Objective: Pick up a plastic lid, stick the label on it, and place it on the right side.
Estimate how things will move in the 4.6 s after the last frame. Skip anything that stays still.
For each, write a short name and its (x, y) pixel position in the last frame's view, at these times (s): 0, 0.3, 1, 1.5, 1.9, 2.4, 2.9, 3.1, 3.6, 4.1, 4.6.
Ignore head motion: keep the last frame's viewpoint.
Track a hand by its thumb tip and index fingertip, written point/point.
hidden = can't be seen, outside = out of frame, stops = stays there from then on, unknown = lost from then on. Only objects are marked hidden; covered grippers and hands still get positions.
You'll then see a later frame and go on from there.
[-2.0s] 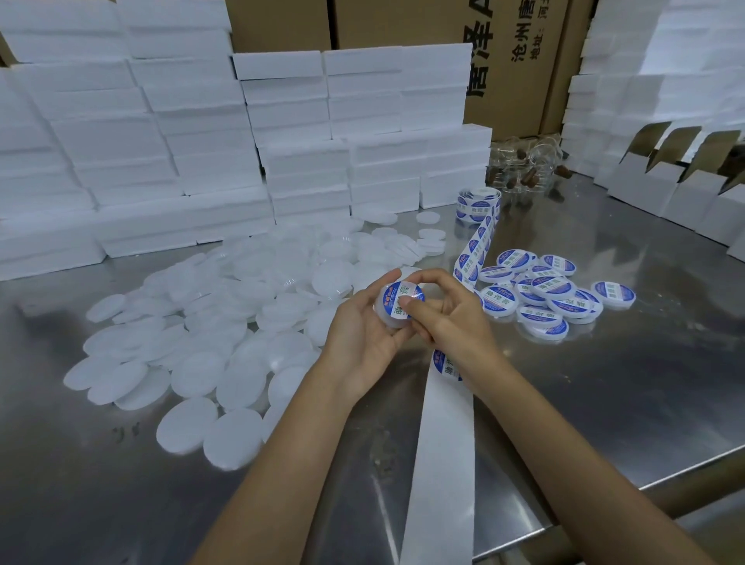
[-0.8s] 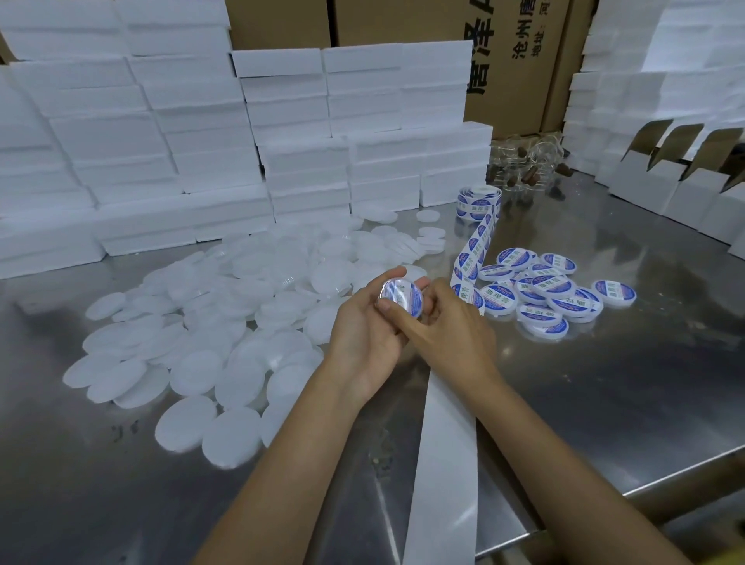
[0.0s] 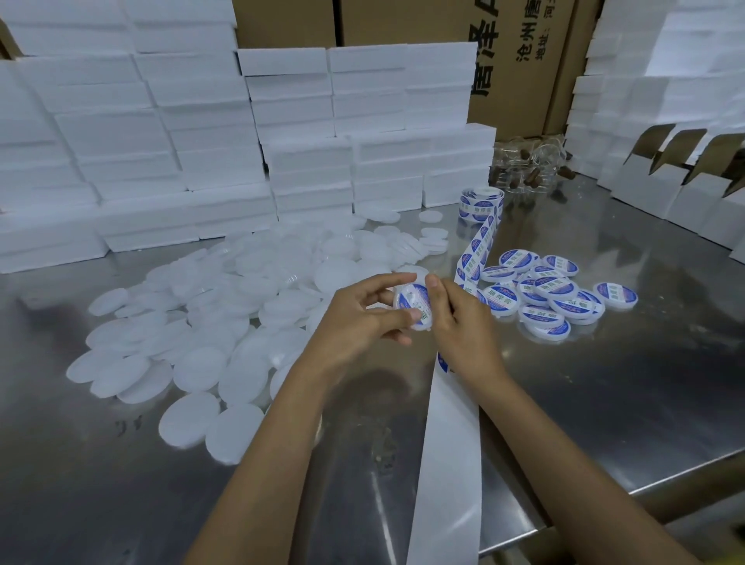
strip of blue round labels: (449, 375) (449, 375) (449, 375) (449, 375) (449, 375) (449, 375) (449, 375) (449, 375) (449, 375) (464, 369) (391, 361)
white plastic lid: (414, 305) (394, 296) (416, 307) (401, 298) (389, 316) (536, 265) hidden hidden hidden hidden hidden
white plastic lid: hidden hidden hidden hidden hidden hidden hidden hidden (404, 254) (387, 308) (368, 304)
round blue and white sticker: hidden hidden hidden hidden hidden (461, 362) (461, 362) (461, 362) (461, 362) (462, 364) (392, 355)
left hand: (417, 313)/(414, 276) (393, 291)/(382, 280) (411, 308)/(403, 287) (393, 279)/(390, 279) (394, 285)/(402, 288) (395, 280)/(401, 277) (378, 297)/(398, 298) (375, 294)/(393, 296) (381, 293)/(386, 288) (382, 301)/(399, 282) (367, 308)/(378, 281)
right hand: (431, 280)/(432, 313) (400, 289)/(425, 317) (429, 276)/(438, 315) (406, 294)/(414, 328) (396, 306)/(418, 336) (530, 272)/(504, 281) (458, 263)/(445, 258) (412, 284)/(412, 271) (416, 261)/(415, 261) (451, 339)/(446, 335) (381, 351)/(383, 337)

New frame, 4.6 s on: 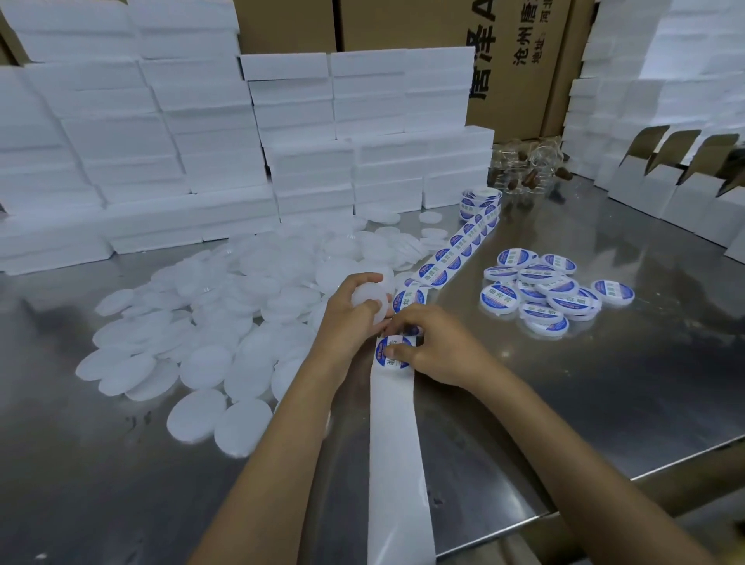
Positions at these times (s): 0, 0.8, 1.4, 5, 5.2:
strip of blue round labels: (395, 355) (402, 344) (450, 364) stops
white plastic lid: (370, 302) (375, 312) (381, 300) (400, 296) (389, 298)
round blue and white sticker: (395, 352) (415, 315) (386, 297) (400, 296) (389, 298)
left hand: (370, 306)/(380, 280) (367, 310)/(390, 292) (348, 277)/(385, 280) unknown
right hand: (384, 348)/(385, 335) (416, 309)/(429, 309) (380, 303)/(393, 286) (414, 278)/(414, 316) (395, 287)/(421, 324)

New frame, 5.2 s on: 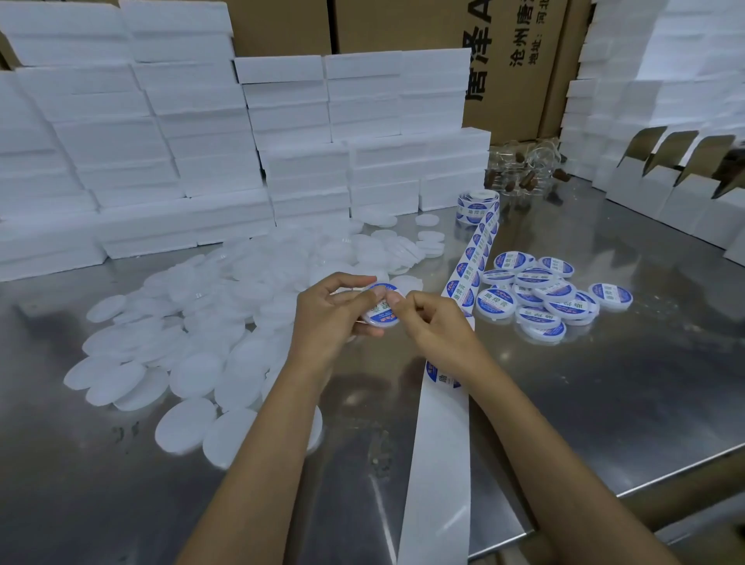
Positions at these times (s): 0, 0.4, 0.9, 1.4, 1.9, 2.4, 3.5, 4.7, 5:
strip of blue round labels: (443, 377) (443, 377) (443, 377) (443, 377) (443, 377) (391, 365) (429, 373) stops
white plastic lid: (382, 304) (502, 269) (508, 282) (514, 296) stops
white plastic lid: (407, 284) (407, 284) (407, 284) (400, 286) (378, 288) (368, 307) (371, 312) (383, 299) (388, 296)
round blue and white sticker: (382, 304) (502, 269) (508, 282) (514, 296) stops
round blue and white sticker: (442, 373) (442, 373) (442, 373) (442, 373) (442, 373) (397, 360) (422, 297) (383, 298) (388, 296)
left hand: (367, 275)/(378, 282) (358, 279)/(362, 273) (353, 289)/(361, 280) (352, 290)/(362, 280) (377, 285)/(371, 262) (355, 302)/(373, 280) (366, 311)/(386, 289) (364, 276)/(393, 276) (367, 268)/(399, 273)
right hand: (388, 293)/(415, 330) (502, 273)/(485, 289) (497, 277)/(474, 284) (412, 290)/(408, 292) (400, 277)/(393, 281) (403, 350)/(405, 342) (418, 300)/(430, 288) (374, 305)/(404, 265) (374, 297)/(394, 295)

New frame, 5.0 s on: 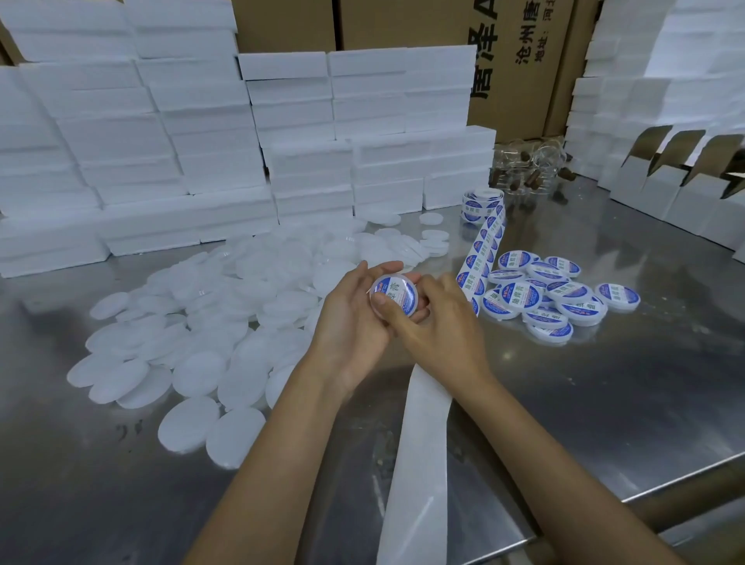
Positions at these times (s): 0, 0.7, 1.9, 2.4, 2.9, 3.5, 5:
white plastic lid: (393, 296) (409, 304) (390, 304) (397, 305) (396, 309) (526, 279) (522, 282)
round blue and white sticker: (393, 296) (409, 304) (390, 303) (397, 305) (396, 309) (526, 279) (522, 282)
left hand: (372, 267)/(405, 272) (413, 316)/(409, 276) (385, 274)/(382, 286) (413, 304)/(397, 282) (385, 277)/(392, 278) (368, 297)/(370, 281) (390, 299)/(397, 294)
right hand: (379, 296)/(399, 294) (425, 277)/(421, 307) (399, 291)/(414, 329) (414, 293)/(420, 323) (398, 303)/(416, 329) (513, 277)/(495, 290) (411, 298)/(400, 280)

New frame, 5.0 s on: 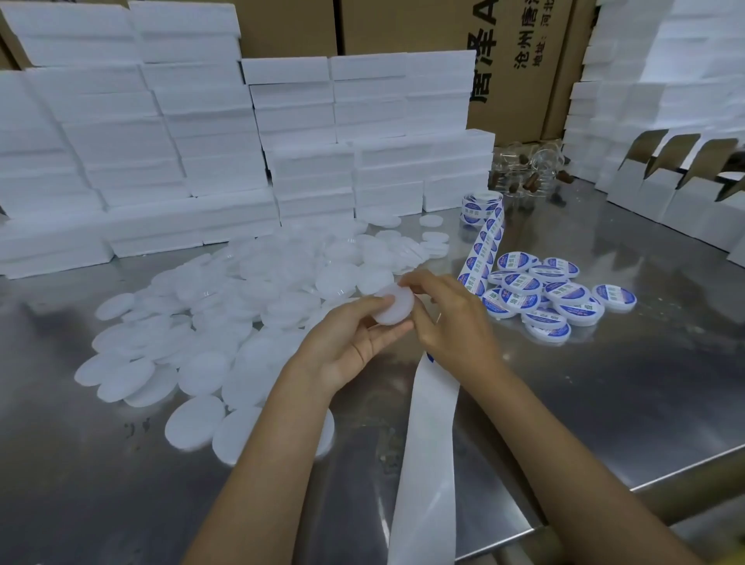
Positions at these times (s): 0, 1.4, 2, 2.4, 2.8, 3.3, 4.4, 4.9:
strip of blue round labels: (438, 370) (403, 364) (398, 357) (429, 369) stops
white plastic lid: (392, 304) (378, 314) (384, 316) (379, 307) (381, 300) (376, 297) (396, 294) (382, 284)
round blue and white sticker: hidden (400, 359) (407, 318) (393, 290) (384, 299) (377, 297) (396, 294) (382, 284)
left hand: (392, 300)/(399, 294) (375, 315)/(390, 291) (380, 313)/(397, 294) (374, 290)/(401, 286) (376, 283)/(394, 282) (371, 281)/(388, 277) (392, 277)/(416, 273) (382, 296)/(371, 265)
right hand: (412, 298)/(402, 280) (401, 348)/(394, 337) (418, 316)/(420, 311) (389, 293)/(398, 281) (376, 296)/(387, 285) (368, 298)/(405, 265) (410, 271)/(413, 312) (380, 289)/(407, 298)

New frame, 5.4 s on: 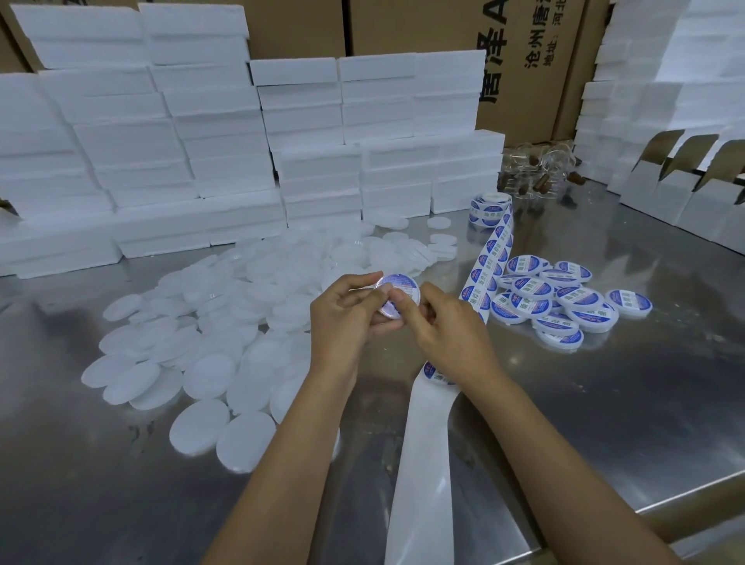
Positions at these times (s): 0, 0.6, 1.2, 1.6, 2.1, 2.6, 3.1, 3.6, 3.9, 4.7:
strip of blue round labels: (436, 381) (436, 381) (436, 381) (436, 381) (436, 381) (436, 381) (436, 381) (436, 381) (436, 381) (419, 369)
white plastic lid: (397, 296) (402, 304) (399, 304) (401, 298) (541, 278) (513, 276) stops
white plastic lid: hidden hidden hidden hidden (382, 285) (382, 285) (382, 285) (392, 296) (387, 304) (399, 318)
round blue and white sticker: (397, 296) (402, 305) (399, 304) (401, 298) (541, 277) (513, 275) stops
left hand: (386, 288)/(383, 280) (406, 302)/(386, 292) (401, 300)/(395, 281) (380, 278)/(382, 271) (359, 286)/(367, 269) (302, 298)/(315, 278) (320, 295)/(333, 282) (386, 293)/(393, 278) (382, 304)/(393, 281) (392, 316)/(412, 293)
right hand: (395, 292)/(424, 321) (418, 277)/(412, 310) (416, 286)/(419, 318) (406, 288)/(427, 327) (534, 286)/(511, 287) (420, 300)/(411, 296) (406, 305)/(403, 306) (415, 288)/(406, 291) (443, 339)/(442, 338) (413, 360)/(410, 341)

